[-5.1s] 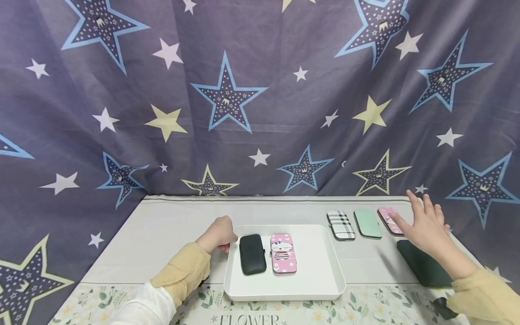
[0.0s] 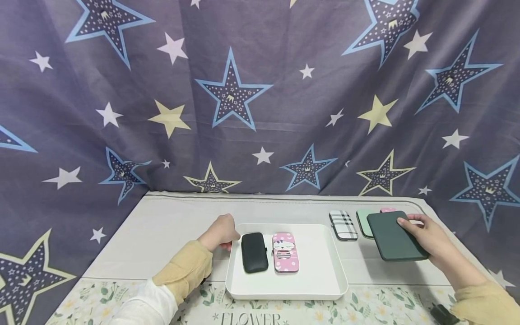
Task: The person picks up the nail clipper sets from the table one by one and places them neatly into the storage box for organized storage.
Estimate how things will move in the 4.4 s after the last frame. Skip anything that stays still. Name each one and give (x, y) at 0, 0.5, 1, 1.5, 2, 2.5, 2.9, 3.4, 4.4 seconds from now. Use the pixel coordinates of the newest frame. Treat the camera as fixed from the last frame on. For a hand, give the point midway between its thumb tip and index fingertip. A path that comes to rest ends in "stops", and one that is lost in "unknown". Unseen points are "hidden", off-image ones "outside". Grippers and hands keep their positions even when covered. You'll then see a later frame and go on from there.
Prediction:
large dark green nail clipper case: (397, 236) (380, 230) (359, 230) (342, 238) (329, 243) (322, 244) (319, 249) (316, 250) (313, 251)
right hand: (393, 218) (374, 211) (356, 211) (337, 216) (326, 221) (321, 225) (318, 227) (315, 229) (310, 228)

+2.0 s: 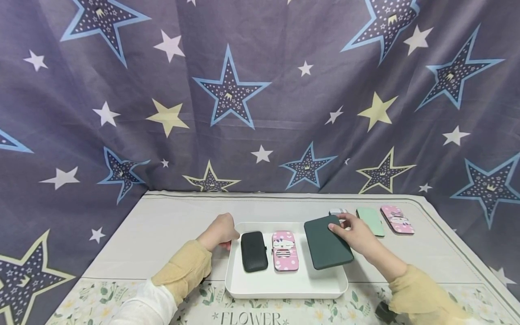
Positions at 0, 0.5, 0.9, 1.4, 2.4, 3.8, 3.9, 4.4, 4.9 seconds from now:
large dark green nail clipper case: (328, 242) (322, 243) (318, 248) (315, 249) (312, 250) (311, 252) stops
right hand: (325, 220) (321, 223) (317, 226) (315, 227) (309, 227) (293, 241) stops

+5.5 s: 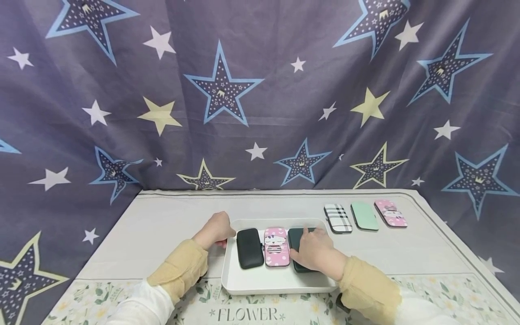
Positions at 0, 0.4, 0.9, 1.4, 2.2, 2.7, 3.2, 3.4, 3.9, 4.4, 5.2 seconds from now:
right hand: (292, 239) (293, 240) (295, 238) (298, 206) (318, 173) (326, 182) (330, 205) (332, 211) stops

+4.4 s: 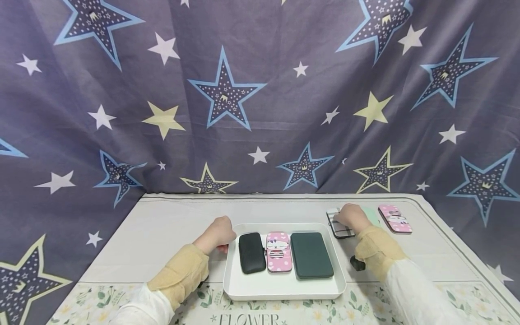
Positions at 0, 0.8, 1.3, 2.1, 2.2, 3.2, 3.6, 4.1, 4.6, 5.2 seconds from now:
white and black plaid nail clipper case: (341, 223) (340, 222) (340, 222) (339, 217) (340, 215) (327, 193) (315, 192) (301, 194) (288, 198) (272, 213)
right hand: (333, 218) (336, 217) (338, 217) (335, 213) (335, 212) (323, 189) (311, 186) (297, 187) (285, 192) (268, 205)

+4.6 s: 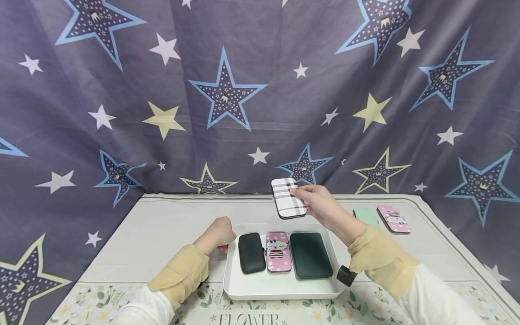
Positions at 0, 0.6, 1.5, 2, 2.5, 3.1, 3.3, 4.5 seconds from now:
white and black plaid nail clipper case: (288, 198) (272, 213) (260, 239) (252, 245) stops
right hand: (285, 193) (268, 205) (257, 228) (250, 235) (250, 238) (251, 243) (251, 243) (250, 247)

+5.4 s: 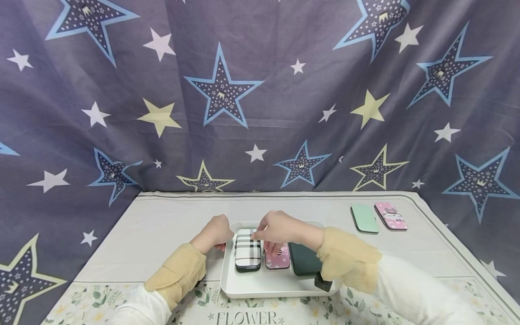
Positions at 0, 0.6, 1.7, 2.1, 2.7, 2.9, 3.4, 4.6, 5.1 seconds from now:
right hand: (248, 236) (259, 212) (322, 154) (335, 153) (350, 158) (352, 163) (353, 172) (354, 203) (358, 210)

